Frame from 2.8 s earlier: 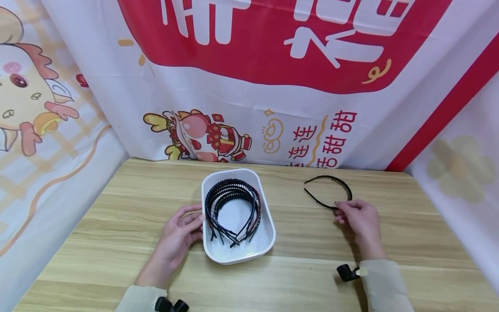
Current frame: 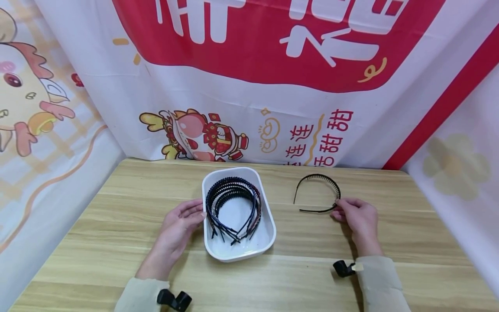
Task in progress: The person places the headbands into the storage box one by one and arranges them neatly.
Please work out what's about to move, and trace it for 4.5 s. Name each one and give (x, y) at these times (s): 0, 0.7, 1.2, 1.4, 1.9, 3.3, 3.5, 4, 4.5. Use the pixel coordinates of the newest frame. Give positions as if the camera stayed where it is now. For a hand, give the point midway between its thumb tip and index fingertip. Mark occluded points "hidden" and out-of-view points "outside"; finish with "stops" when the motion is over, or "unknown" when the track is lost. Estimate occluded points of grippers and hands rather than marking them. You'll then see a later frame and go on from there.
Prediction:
black toothed headband: (318, 192) (316, 191) (313, 187) (310, 185) (293, 184) (236, 193) (234, 195) stops
right hand: (334, 199) (332, 196) (330, 192) (329, 191) (311, 190) (255, 192) (253, 192) stops

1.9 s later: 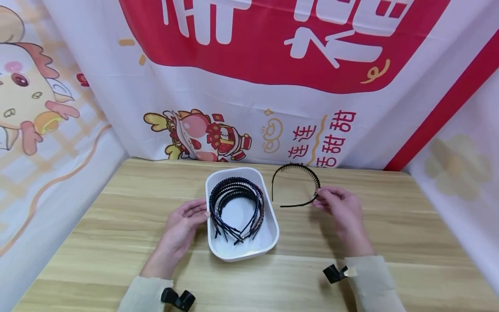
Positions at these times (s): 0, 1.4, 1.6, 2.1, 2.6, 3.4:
black toothed headband: (296, 185) (239, 193) (237, 195) (236, 196) stops
right hand: (314, 190) (258, 192) (257, 192) stops

